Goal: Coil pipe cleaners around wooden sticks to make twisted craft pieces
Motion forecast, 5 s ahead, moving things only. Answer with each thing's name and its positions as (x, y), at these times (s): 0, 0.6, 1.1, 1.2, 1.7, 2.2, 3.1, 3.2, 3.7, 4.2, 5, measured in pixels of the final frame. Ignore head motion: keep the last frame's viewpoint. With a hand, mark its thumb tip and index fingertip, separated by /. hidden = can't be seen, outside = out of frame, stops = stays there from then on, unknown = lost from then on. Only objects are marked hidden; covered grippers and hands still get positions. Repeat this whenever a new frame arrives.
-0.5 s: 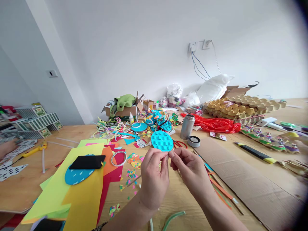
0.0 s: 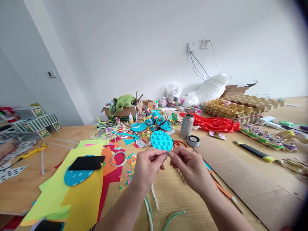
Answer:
wooden stick: hidden hidden hidden hidden (169, 180) (188, 161) (183, 160) (184, 161) (189, 156) (186, 135) (185, 133)
gray pipe cleaner: (169, 152) (169, 152) (169, 152) (180, 171) (168, 146) (170, 146) (168, 148) (172, 150) (178, 148) (180, 175) (189, 156)
left hand: (168, 155)/(170, 153) (167, 154)/(167, 154) (165, 153)/(166, 152) (163, 150)/(162, 149) (160, 149)/(160, 147) (165, 158)/(164, 156) (162, 157)/(170, 159) (163, 158)/(171, 162) (163, 157)/(168, 158) (164, 151)/(163, 155) (167, 152)/(166, 155)
right hand: (169, 153)/(171, 163) (169, 155)/(171, 166) (171, 155)/(165, 162) (176, 152)/(165, 160) (161, 158)/(160, 161) (175, 157)/(172, 161) (167, 160)/(168, 154) (165, 159)/(166, 159) (169, 153)/(167, 157) (173, 162)/(164, 156) (169, 152)/(170, 156)

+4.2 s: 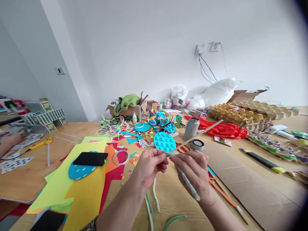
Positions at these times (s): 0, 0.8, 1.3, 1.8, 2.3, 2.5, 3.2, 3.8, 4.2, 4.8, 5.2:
wooden stick: (193, 138) (192, 136) (189, 138) (183, 134) (187, 134) (182, 134) (186, 139) (191, 138) (188, 140) (183, 141) (185, 141)
gray pipe cleaner: (185, 178) (196, 159) (195, 156) (190, 154) (193, 157) (194, 158) (191, 154) (191, 156) (190, 155) (185, 154) (184, 152)
left hand: (169, 153)/(168, 157) (172, 154)/(171, 157) (172, 154)/(174, 161) (167, 155)/(172, 156) (168, 156)/(170, 151) (171, 155)/(172, 159) (173, 156)/(176, 162) (170, 156)/(173, 157) (172, 156)/(174, 159) (174, 159)/(173, 153) (168, 156)/(172, 156)
right hand: (178, 164)/(169, 158) (174, 154)/(175, 158) (176, 153)/(176, 158) (175, 153)/(173, 155) (176, 154)/(174, 158) (174, 155)/(175, 160) (178, 156)/(177, 156) (176, 155)/(174, 157) (177, 155)/(174, 156) (176, 154)/(172, 156) (177, 153)/(174, 155)

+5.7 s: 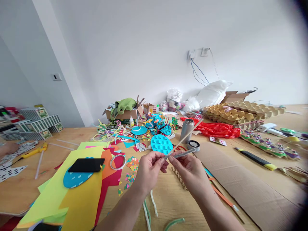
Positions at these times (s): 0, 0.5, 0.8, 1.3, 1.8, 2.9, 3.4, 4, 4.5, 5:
wooden stick: (178, 145) (178, 146) (174, 146) (176, 146) (175, 148) (163, 144) (163, 144) (161, 143) (164, 145) (162, 148)
gray pipe cleaner: (178, 156) (176, 156) (175, 156) (173, 155) (171, 157) (162, 149) (161, 152) stops
left hand: (167, 158)/(169, 159) (167, 160)/(168, 163) (171, 162)/(169, 159) (164, 158)/(167, 160) (165, 157)/(167, 162) (155, 153)/(158, 155) (159, 154)/(161, 158) (158, 153)/(159, 157) (160, 155)/(163, 160) (160, 154)/(161, 156)
right hand: (169, 156)/(168, 160) (172, 158)/(170, 159) (168, 157)/(166, 159) (169, 155)/(166, 158) (170, 156)/(167, 161) (159, 149)/(156, 152) (161, 151)/(160, 156) (159, 150)/(156, 153) (162, 152)/(163, 157) (159, 151)/(160, 156)

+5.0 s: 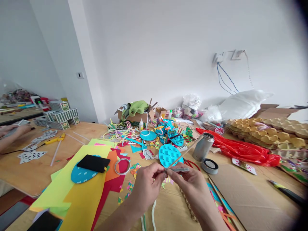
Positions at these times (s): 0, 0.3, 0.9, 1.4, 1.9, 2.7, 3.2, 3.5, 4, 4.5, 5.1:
gray pipe cleaner: (169, 170) (168, 169) (169, 176) (167, 170) (168, 171) (166, 169) (168, 173) (168, 178) (166, 169) (168, 172) (165, 178)
left hand: (168, 173)/(169, 175) (167, 172)/(170, 174) (168, 178)/(173, 185) (169, 172)/(169, 173) (169, 171)/(174, 177) (168, 171)/(169, 173) (169, 173)/(172, 178) (168, 178)/(171, 183) (167, 171)/(169, 173) (169, 170)/(171, 176) (169, 172)/(174, 178)
right hand: (168, 170)/(168, 175) (171, 168)/(170, 172) (174, 173)/(173, 179) (170, 168)/(167, 174) (173, 170)/(172, 177) (170, 169)/(167, 172) (173, 170)/(171, 175) (172, 174)/(172, 179) (171, 169)/(168, 171) (171, 168)/(170, 175) (172, 169)/(173, 178)

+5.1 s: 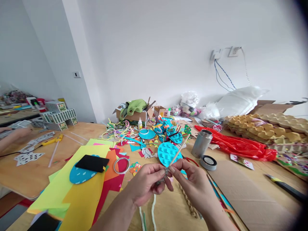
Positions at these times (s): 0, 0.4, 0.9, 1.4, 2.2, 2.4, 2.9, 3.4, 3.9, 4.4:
wooden stick: (170, 165) (164, 163) (167, 166) (167, 167) (165, 166) (164, 162) (166, 165) stops
gray pipe cleaner: (164, 176) (162, 168) (164, 169) (165, 171) (160, 175) (158, 174) (163, 171) stops
left hand: (168, 170)/(172, 176) (167, 165)/(168, 170) (167, 166)/(166, 168) (167, 169)/(163, 170) (165, 165)/(162, 173) (163, 164)/(159, 171) (164, 165)/(162, 174) (166, 165)/(163, 175) stops
right hand: (170, 166)/(171, 176) (171, 164)/(170, 173) (169, 164)/(170, 173) (170, 166)/(172, 175) (169, 165)/(169, 173) (168, 165)/(167, 169) (167, 165)/(168, 173) (168, 166)/(169, 174) (166, 163)/(167, 173) (169, 161)/(169, 175)

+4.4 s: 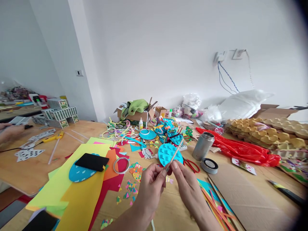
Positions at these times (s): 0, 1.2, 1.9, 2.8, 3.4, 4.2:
gray pipe cleaner: (166, 171) (165, 175) (162, 186) (167, 189) (165, 190) (164, 191)
left hand: (169, 167)/(165, 177) (170, 169)/(166, 178) (169, 168)/(167, 178) (174, 177)/(175, 180) (173, 173)/(177, 183) (176, 176)/(176, 184)
right hand: (170, 163)/(170, 177) (168, 165)/(168, 175) (168, 165)/(170, 176) (177, 160)/(174, 166) (172, 165)/(171, 172) (171, 165)/(173, 176)

